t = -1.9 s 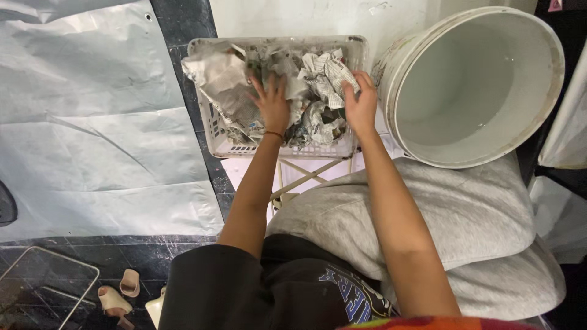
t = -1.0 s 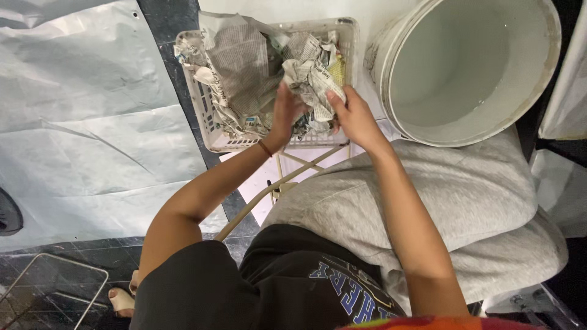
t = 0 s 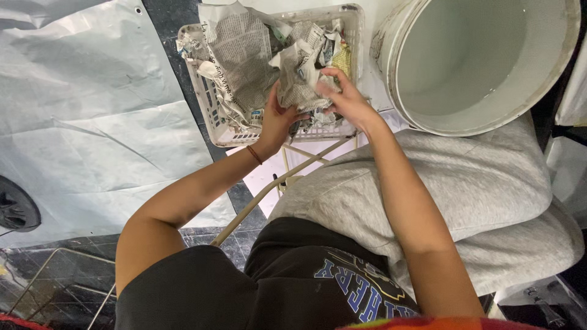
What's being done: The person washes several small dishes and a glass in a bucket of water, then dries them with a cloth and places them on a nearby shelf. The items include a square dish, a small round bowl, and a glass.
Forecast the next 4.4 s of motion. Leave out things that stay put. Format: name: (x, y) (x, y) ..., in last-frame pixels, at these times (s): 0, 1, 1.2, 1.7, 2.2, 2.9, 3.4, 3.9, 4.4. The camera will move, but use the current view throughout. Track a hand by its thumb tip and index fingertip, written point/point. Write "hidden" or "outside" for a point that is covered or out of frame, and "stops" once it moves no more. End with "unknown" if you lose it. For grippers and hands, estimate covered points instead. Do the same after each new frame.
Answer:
small clear footed glass: hidden hidden hidden (318, 83) (369, 62) (457, 27) (420, 62) (429, 47) (445, 51)
crumpled newspaper wrapper: (303, 73) (304, 93) (305, 91) (304, 93) (300, 73) (274, 66) stops
left hand: (296, 107)/(285, 75) (281, 130)/(277, 90) (277, 128)/(280, 95) (290, 94)/(294, 61) (288, 72)/(282, 57) (452, 37)/(440, 41) (411, 53)/(415, 50) (429, 39)/(428, 36) (452, 47)/(465, 19)
right hand: (319, 87)/(320, 75) (325, 74)/(329, 64) (338, 73)/(339, 71) (335, 65)/(331, 73) (330, 81)/(334, 59) (466, 42)/(476, 18) (417, 67)/(412, 61) (421, 51)/(437, 33) (446, 43)/(432, 52)

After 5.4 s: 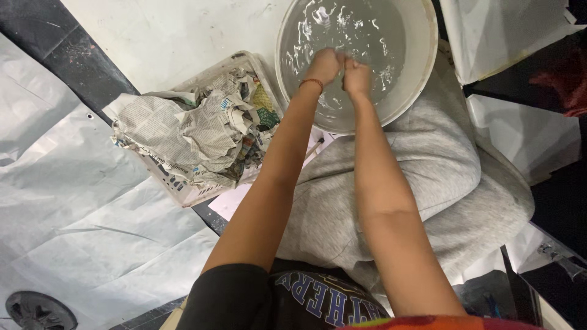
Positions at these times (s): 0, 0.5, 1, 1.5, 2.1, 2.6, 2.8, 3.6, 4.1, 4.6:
small clear footed glass: (343, 66) (340, 68) (342, 62) (337, 61) (340, 51) (336, 53) (334, 60) (323, 55) (337, 56) (358, 57)
left hand: (342, 52)/(336, 59) (340, 62)/(325, 54) (340, 67)/(336, 68) (338, 41)/(338, 54) (335, 36)/(338, 36) (326, 34)/(326, 34) (328, 48)/(332, 49) (314, 32)/(322, 36) (324, 43)/(325, 35) (358, 63)/(360, 47)
right hand: (347, 57)/(340, 69) (346, 67)/(343, 71) (351, 62)/(348, 50) (339, 56)/(347, 48) (338, 59)/(351, 41) (342, 59)/(353, 43) (329, 62)/(335, 54) (327, 67)/(343, 51) (352, 63)/(361, 56) (375, 61)/(369, 41)

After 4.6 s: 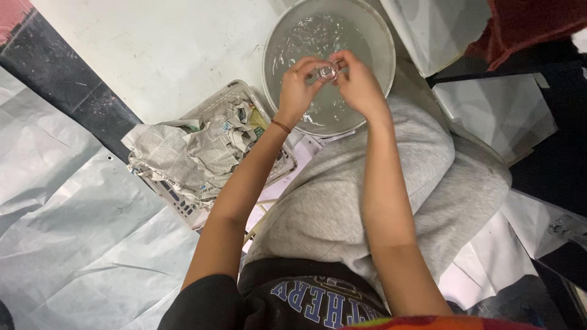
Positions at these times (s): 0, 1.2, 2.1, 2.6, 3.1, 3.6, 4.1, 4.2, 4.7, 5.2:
small clear footed glass: (327, 72) (347, 42) (330, 68) (332, 95) hidden hidden hidden (384, 216) (353, 260) (404, 234)
maroon cloth: (523, 26) (523, 26) (352, 119) (340, 132) (372, 143) (384, 180) (387, 200) (384, 214) (341, 258) (361, 209)
left hand: (328, 77)/(327, 64) (362, 42)/(354, 32) (371, 109)/(388, 91) (337, 101)/(369, 82) (329, 168)/(326, 96) (379, 194)/(391, 169) (378, 170)/(399, 168) (389, 206)/(379, 188) (365, 301)/(363, 246) (364, 211)/(376, 193)
right hand: (341, 74)/(333, 58) outside (454, 81)/(473, 74) (349, 135)/(402, 99) (400, 139)/(404, 141) (363, 229)/(400, 215) (417, 265)/(455, 274) (376, 267)/(429, 278) (346, 269)/(348, 245) (372, 303)/(388, 302)

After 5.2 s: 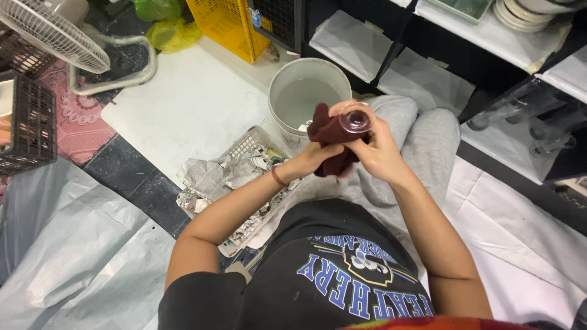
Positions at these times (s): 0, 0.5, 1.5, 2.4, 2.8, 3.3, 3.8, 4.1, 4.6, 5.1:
small clear footed glass: (355, 122) (382, 135) hidden (393, 121) (421, 115) (360, 111) (387, 128) (401, 124) (408, 130) (379, 146)
maroon cloth: (334, 139) (353, 135) (360, 120) (348, 111) (332, 90) (358, 121) (357, 120) (354, 121) (351, 133) (348, 110)
left hand: (340, 146)/(347, 142) (364, 143)/(366, 127) (373, 142)/(364, 72) (339, 98)/(351, 74) (313, 75)/(333, 66) (376, 140)/(365, 96) (374, 139)/(362, 87) (366, 138)/(366, 77) (329, 105)/(376, 106) (325, 95)/(359, 89)
right hand: (338, 137)/(338, 117) (349, 129)/(352, 98) (381, 129)/(367, 120) (408, 112)/(395, 119) (444, 114)/(430, 125) (379, 126)/(372, 114) (358, 134)/(379, 109) (397, 132)/(397, 108) (387, 129)/(403, 118) (351, 151)/(380, 133)

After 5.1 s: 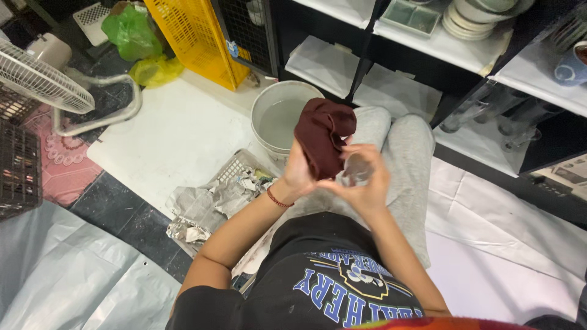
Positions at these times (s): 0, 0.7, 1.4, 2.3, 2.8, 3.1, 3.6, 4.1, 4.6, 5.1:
small clear footed glass: (355, 165) (449, 118) (433, 164) (400, 181) (419, 192) (419, 194) (383, 202) (389, 186) (393, 195) (392, 190)
maroon cloth: (324, 136) (386, 161) (379, 161) (375, 171) (358, 178) (362, 175) (344, 192) (349, 190) (347, 193) (349, 186)
left hand: (300, 126)/(330, 116) (374, 174)/(381, 124) (400, 149)/(417, 137) (378, 205)/(390, 181) (382, 188)/(392, 161) (374, 189)/(388, 178) (351, 203)/(381, 197) (371, 199)/(389, 187) (375, 202)/(393, 194) (369, 200)/(388, 189)
right hand: (330, 172)/(352, 153) (420, 128)/(420, 122) (431, 172)/(429, 151) (395, 196)/(411, 175) (402, 199)/(413, 175) (401, 203)/(412, 178) (384, 214)/(384, 188) (387, 198)/(406, 173) (402, 202)/(421, 199) (421, 187)/(424, 192)

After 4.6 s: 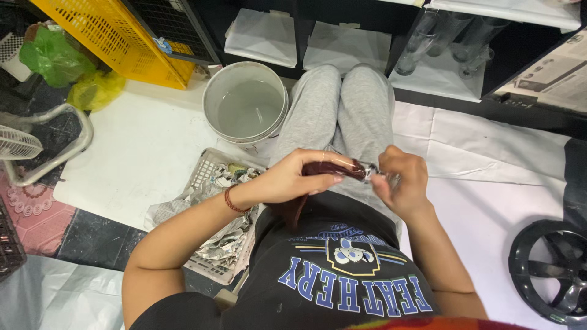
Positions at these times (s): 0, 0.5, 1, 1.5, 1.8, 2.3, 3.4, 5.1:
small clear footed glass: (358, 169) (357, 163) (361, 170) (351, 177) (345, 167) (340, 174) (385, 155) outside
maroon cloth: (310, 179) (312, 170) (315, 174) (301, 184) (296, 171) (291, 186) (332, 173) (443, 64)
left hand: (340, 181)/(357, 168) (336, 180)/(352, 163) (331, 181)/(349, 168) (329, 186)/(348, 176) (319, 174)/(335, 163) (317, 182)/(333, 170) (372, 133)/(372, 147) (455, 12)/(460, 6)
right hand: (368, 173)/(388, 166) (385, 154)/(391, 156) (379, 196)/(376, 159) (357, 182)/(374, 174) (359, 165)/(369, 162) (340, 188)/(358, 167) (377, 163)/(393, 153) outside

